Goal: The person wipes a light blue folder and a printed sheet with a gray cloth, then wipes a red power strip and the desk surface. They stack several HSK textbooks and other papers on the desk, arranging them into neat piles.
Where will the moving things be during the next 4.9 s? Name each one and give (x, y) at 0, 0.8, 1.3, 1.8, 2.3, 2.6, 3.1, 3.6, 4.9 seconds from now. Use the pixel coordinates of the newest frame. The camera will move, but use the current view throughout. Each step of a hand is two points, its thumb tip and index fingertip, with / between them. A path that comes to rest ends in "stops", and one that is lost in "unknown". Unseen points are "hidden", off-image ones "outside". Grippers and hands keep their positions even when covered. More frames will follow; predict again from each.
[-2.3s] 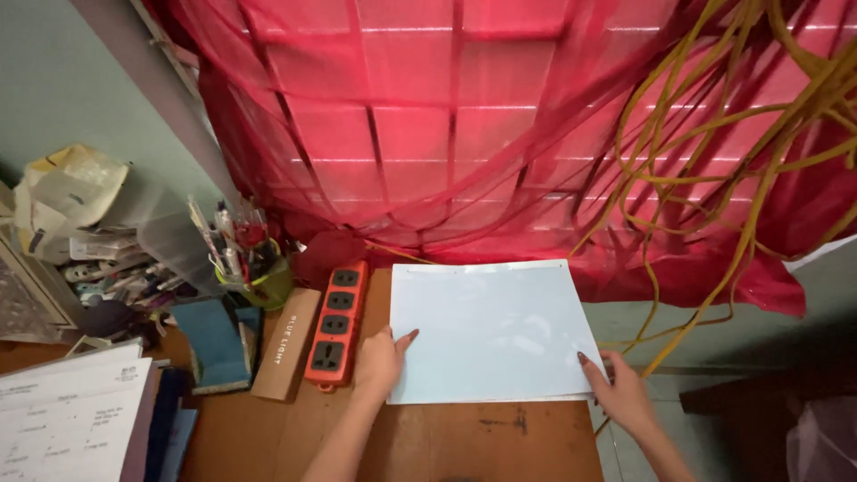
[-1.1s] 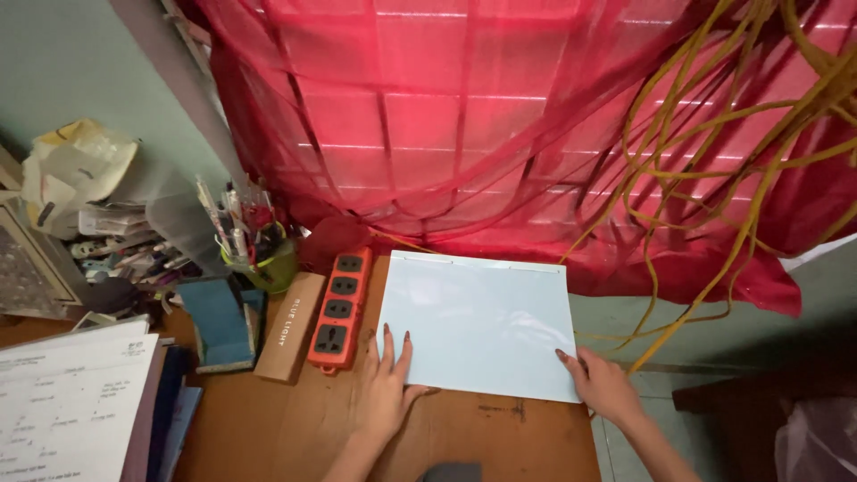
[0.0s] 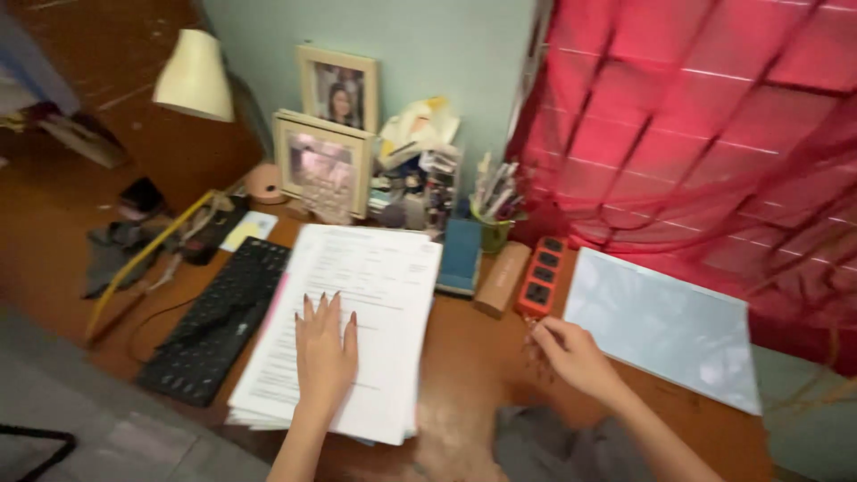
white printed worksheet: (345, 328) (426, 326) (685, 302) (679, 347) (675, 324) (674, 315) (672, 317) stops
green cartoon notebook: hidden (344, 290) (344, 290) (344, 290) (344, 290) (344, 290) (344, 290) (344, 290) (366, 322)
left hand: (354, 321)/(341, 295) (380, 341)/(367, 301) (522, 320)/(504, 285) (579, 358)/(570, 351) (569, 325)/(571, 325) (574, 325)/(566, 327) (575, 322)/(564, 326) (563, 313)/(555, 309) (319, 330)/(294, 330)
right hand: (535, 327)/(530, 347) (485, 295)/(486, 288) (748, 322)/(751, 318) (727, 396)/(714, 397) (696, 375)/(679, 381) (692, 370)/(669, 383) (694, 369)/(676, 386) (706, 355)/(698, 390) (399, 329)/(398, 342)

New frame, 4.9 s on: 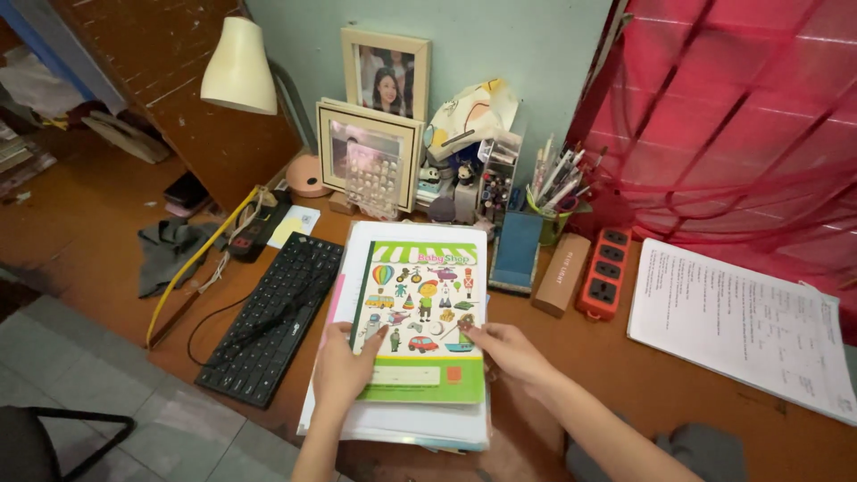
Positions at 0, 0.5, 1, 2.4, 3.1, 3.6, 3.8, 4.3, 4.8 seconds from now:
green cartoon notebook: (419, 317) (532, 311) (731, 336) (720, 309) (734, 306) stops
small white printed sheet: hidden (401, 314) (401, 314) (401, 314) (401, 314) (401, 314) (401, 314) (462, 328) (605, 304)
left hand: (379, 330)/(350, 329) (458, 302)/(466, 279) (654, 301)/(651, 303) (650, 316)/(630, 298) (610, 285)/(620, 269) (417, 313)/(415, 290) (393, 326)/(368, 296) (457, 343)/(440, 306) (570, 317)/(562, 283)
right hand: (465, 329)/(463, 343) (628, 276)/(618, 266) (845, 380)/(836, 378) (803, 346)/(822, 370) (762, 300)/(769, 336) (553, 314)/(552, 321) (505, 324)/(508, 304) (492, 316)/(496, 305) (632, 317)/(651, 329)

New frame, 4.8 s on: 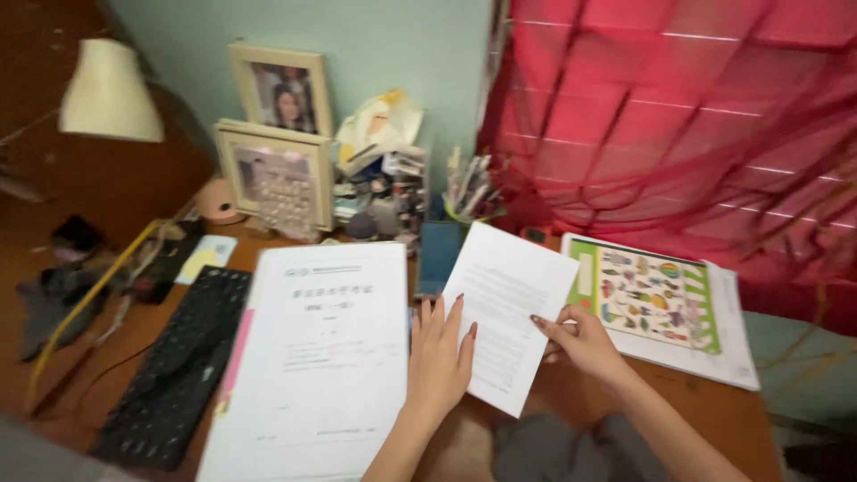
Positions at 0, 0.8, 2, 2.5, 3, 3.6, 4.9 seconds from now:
small white printed sheet: (503, 315) (660, 287) (629, 304) (629, 304) (629, 304) hidden hidden
white HSK exam paper booklet: (319, 359) (319, 359) (319, 359) (356, 360) (427, 349) (644, 332) (677, 321)
left hand: (469, 333)/(461, 297) (591, 330)/(593, 307) (299, 377)/(275, 350) (341, 387)/(320, 353) (371, 381)/(358, 345) (518, 334)/(523, 330) (589, 316)/(594, 301)
right hand: (539, 321)/(558, 332) (652, 315)/(644, 327) (414, 350)/(414, 337) (411, 314)/(418, 335) (480, 319)/(471, 315) (712, 330)/(698, 324) (767, 326)/(779, 319)

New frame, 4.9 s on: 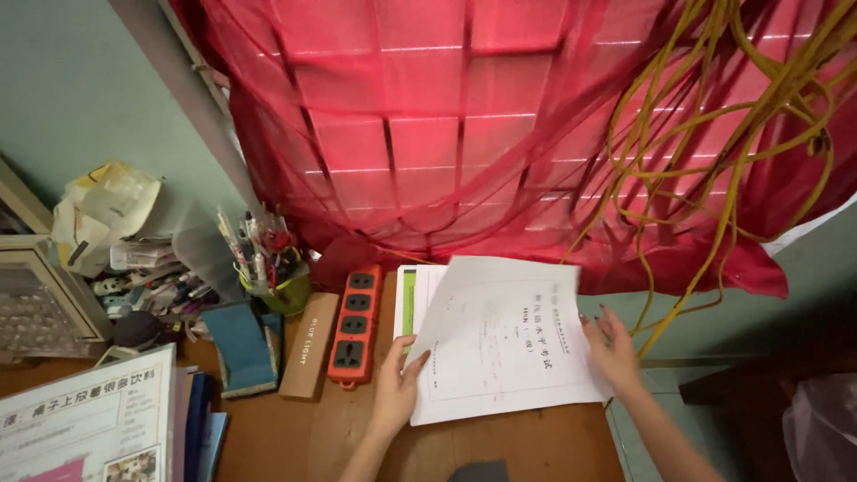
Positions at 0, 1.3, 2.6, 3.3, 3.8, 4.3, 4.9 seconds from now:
white HSK exam paper booklet: (506, 339) (519, 346) (488, 326) (488, 334) stops
clear sleeve with pink booklet and papers: (87, 422) (87, 422) (87, 422) (87, 422) (87, 422) (87, 422) (206, 440)
left hand: (416, 359)/(418, 342) (444, 335)/(431, 331) (408, 313)/(389, 311) (388, 310)/(380, 287) (285, 364)/(288, 374) outside outside
right hand: (587, 322)/(602, 307) (588, 326)/(589, 329) (550, 304)/(562, 320) (595, 292)/(595, 305) (501, 310)/(505, 328) (278, 418)/(276, 406) outside/(127, 463)

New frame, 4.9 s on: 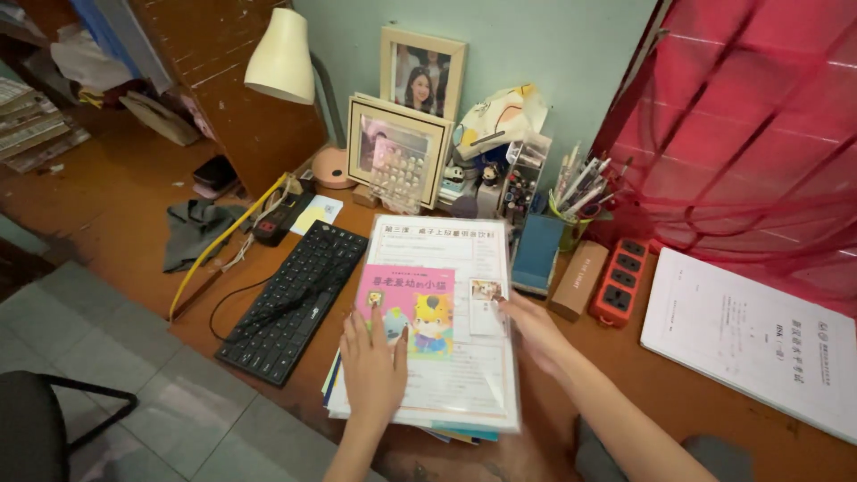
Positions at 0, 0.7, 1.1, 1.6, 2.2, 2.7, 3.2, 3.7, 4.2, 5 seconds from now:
clear sleeve with pink booklet and papers: (431, 319) (476, 315) (692, 256) (823, 305) (747, 380) (750, 342) (744, 343) (760, 335) (767, 337) (767, 337)
left hand: (402, 337)/(374, 306) (415, 339)/(397, 300) (531, 292)/(489, 262) (724, 292)/(676, 250) (665, 322)/(662, 309) (673, 296)/(665, 286) (664, 309)/(651, 286) (676, 305)/(672, 283) (670, 264)/(685, 241) (426, 307)/(406, 283)
right hand: (494, 302)/(486, 290) (539, 311)/(525, 292) (780, 304)/(774, 274) outside outside outside outside outside outside (554, 310)/(549, 300)

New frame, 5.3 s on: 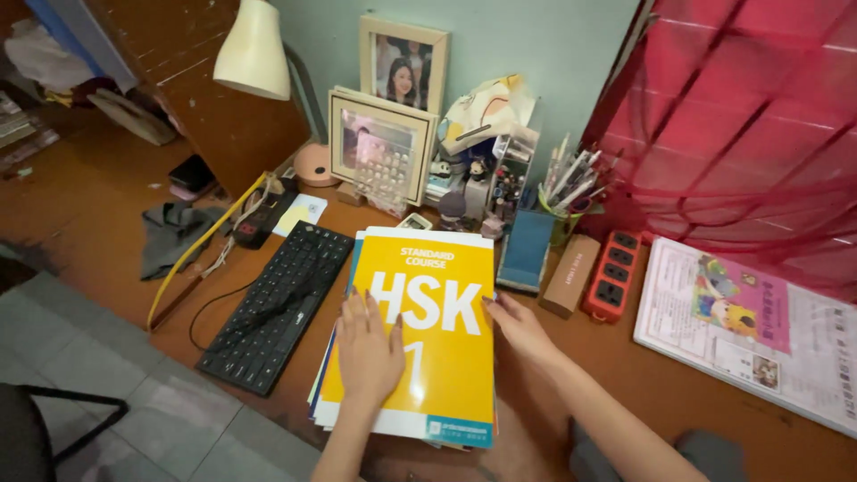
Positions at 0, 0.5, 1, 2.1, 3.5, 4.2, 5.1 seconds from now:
yellow HSK 1 textbook: (415, 332) (455, 344) (586, 287) (775, 356) (739, 325) (749, 328) (749, 328)
left hand: (398, 325)/(368, 295) (438, 337)/(408, 303) (463, 312)/(447, 280) (707, 319)/(692, 288) (662, 293)/(651, 280) (647, 269)/(660, 247) (377, 321)/(354, 294)
right hand: (487, 302)/(479, 303) (509, 293)/(513, 300) (670, 283)/(664, 260) outside (832, 392)/outside outside (514, 320)/(509, 316)

